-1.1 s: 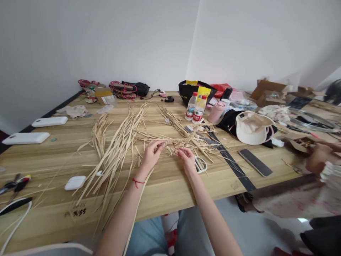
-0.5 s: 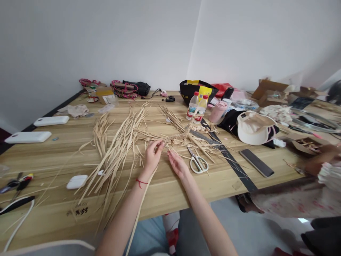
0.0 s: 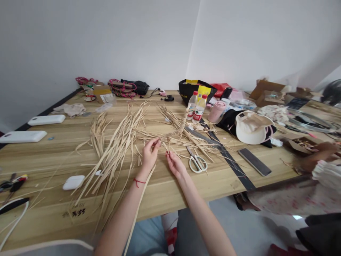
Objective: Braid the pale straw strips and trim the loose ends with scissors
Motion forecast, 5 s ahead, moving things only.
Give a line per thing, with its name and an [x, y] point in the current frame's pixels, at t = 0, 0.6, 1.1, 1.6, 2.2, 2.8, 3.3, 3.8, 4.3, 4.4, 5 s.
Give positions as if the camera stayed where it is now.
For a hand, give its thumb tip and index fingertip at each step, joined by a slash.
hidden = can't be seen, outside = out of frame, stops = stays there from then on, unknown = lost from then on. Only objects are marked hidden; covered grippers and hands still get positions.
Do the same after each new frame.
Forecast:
pale straw braid with loose ends: [173, 138] [171, 140] [171, 138] [169, 141] [168, 142] [168, 144] [170, 144] [168, 145] [169, 143] [169, 143] [168, 146]
left hand: [160, 143]/[160, 139] [159, 145]/[160, 141] [159, 146]/[158, 141] [160, 148]/[159, 142] [160, 148]/[159, 142] [158, 150]/[161, 142] [164, 152]/[165, 150] [163, 152]/[161, 148] [162, 149]/[161, 147] [162, 149]/[161, 147] [163, 149]/[165, 148]
right hand: [171, 154]/[171, 152] [168, 157]/[168, 154] [168, 157]/[169, 155] [165, 158]/[167, 156] [171, 154]/[178, 148] [175, 148]/[177, 147] [178, 148]/[179, 148] [176, 149]/[175, 149] [182, 148]/[181, 148] [184, 148]/[185, 146] [166, 156]/[167, 155]

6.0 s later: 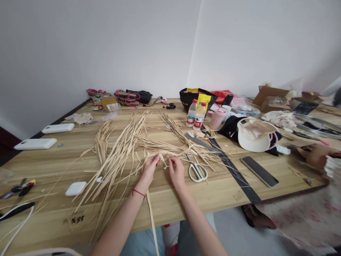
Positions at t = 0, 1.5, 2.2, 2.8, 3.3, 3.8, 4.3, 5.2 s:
pale straw braid with loose ends: [168, 154] [165, 156] [164, 154] [163, 152] [160, 151] [164, 153] [162, 152] [163, 150]
left hand: [161, 156]/[160, 161] [161, 157]/[161, 160] [160, 156]/[160, 156] [162, 157]/[161, 155] [159, 157]/[159, 153] [163, 160]/[165, 160] [163, 160]/[163, 155] [165, 161]/[163, 157]
right hand: [171, 162]/[168, 161] [165, 164]/[162, 165] [163, 164]/[162, 163] [161, 149]/[164, 152] [158, 150]/[165, 154] [165, 154]/[169, 156] [162, 156]/[165, 155] [167, 156]/[168, 156]

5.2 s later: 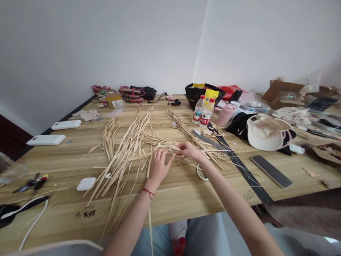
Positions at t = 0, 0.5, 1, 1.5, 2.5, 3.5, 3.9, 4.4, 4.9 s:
pale straw braid with loose ends: [170, 147] [169, 148] [167, 147] [169, 147] [170, 148] [168, 139] [172, 143] [172, 147] [173, 150]
left hand: [173, 159]/[170, 154] [171, 158]/[169, 158] [167, 156]/[166, 158] [167, 155]/[164, 153] [173, 158]/[173, 160] [168, 155]/[168, 154] [165, 152]/[163, 145] [165, 153]/[162, 150] [165, 155]/[163, 153]
right hand: [175, 153]/[176, 153] [171, 153]/[173, 153] [168, 152]/[171, 153] [177, 157]/[177, 157] [177, 157]/[178, 154] [176, 153]/[177, 155] [184, 150]/[182, 149] [183, 153]/[180, 151] [189, 154]/[185, 151]

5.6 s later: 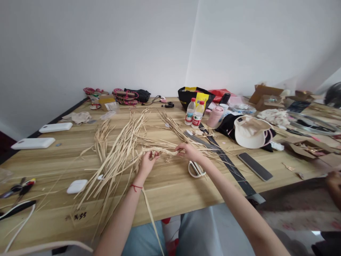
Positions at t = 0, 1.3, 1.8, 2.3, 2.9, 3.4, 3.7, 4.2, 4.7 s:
left hand: [159, 157]/[157, 155] [160, 156]/[157, 154] [161, 155]/[159, 153] [161, 153]/[160, 151] [160, 153]/[159, 151] [161, 153]/[159, 151] [160, 151]/[159, 149] [154, 149]/[155, 148] [153, 149]/[154, 150]
right hand: [179, 154]/[175, 152] [168, 158]/[172, 153] [169, 158]/[172, 150] [180, 158]/[179, 147] [178, 156]/[178, 149] [172, 153]/[175, 149] [176, 149]/[179, 154] [178, 152]/[181, 149] [176, 152]/[180, 158]

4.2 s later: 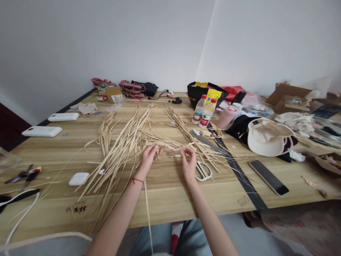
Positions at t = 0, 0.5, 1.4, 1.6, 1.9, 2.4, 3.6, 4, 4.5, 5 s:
left hand: [157, 148]/[158, 147] [156, 148]/[158, 149] [155, 147]/[157, 145] [155, 148]/[157, 145] [156, 148]/[157, 144] [161, 152]/[159, 145] [164, 157]/[160, 155] [159, 149]/[161, 150] [162, 153]/[160, 150] [161, 152]/[159, 150]
right hand: [183, 153]/[186, 150] [180, 153]/[185, 160] [183, 153]/[181, 154] [183, 152]/[182, 152] [185, 153]/[183, 152] [186, 153]/[186, 151] [185, 152]/[186, 154] [187, 152]/[189, 151] [189, 152]/[190, 152] [189, 152]/[191, 148]

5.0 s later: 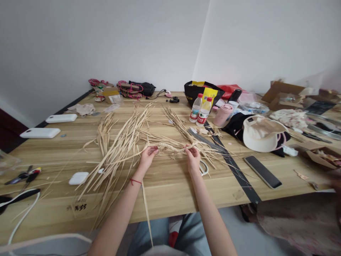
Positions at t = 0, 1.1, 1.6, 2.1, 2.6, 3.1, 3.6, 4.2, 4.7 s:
left hand: [158, 151]/[157, 149] [154, 147]/[154, 148] [156, 148]/[155, 146] [156, 149]/[155, 148] [153, 148]/[152, 147] [152, 147]/[153, 146] [153, 149]/[153, 148] [155, 149]/[154, 150] [151, 147]/[162, 143]
right hand: [186, 150]/[188, 146] [182, 151]/[184, 145] [179, 152]/[180, 149] stops

